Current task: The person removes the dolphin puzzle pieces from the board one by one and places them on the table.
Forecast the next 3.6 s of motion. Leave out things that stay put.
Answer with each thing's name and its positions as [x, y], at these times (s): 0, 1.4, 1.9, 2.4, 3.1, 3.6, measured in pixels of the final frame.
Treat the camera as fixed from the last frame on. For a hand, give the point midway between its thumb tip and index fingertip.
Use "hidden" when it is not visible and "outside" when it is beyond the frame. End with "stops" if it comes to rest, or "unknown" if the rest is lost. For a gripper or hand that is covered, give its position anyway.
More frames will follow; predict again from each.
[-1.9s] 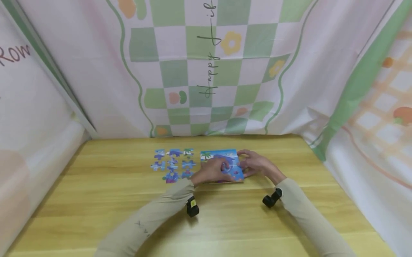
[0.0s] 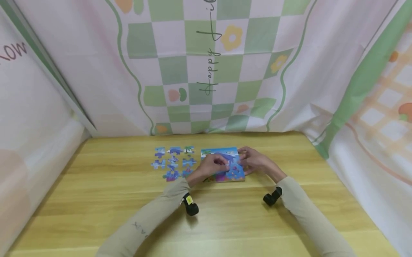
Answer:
blue corner jigsaw piece: [234, 171] [167, 169] [155, 179] stops
left hand: [237, 167] [174, 163] [163, 174] stops

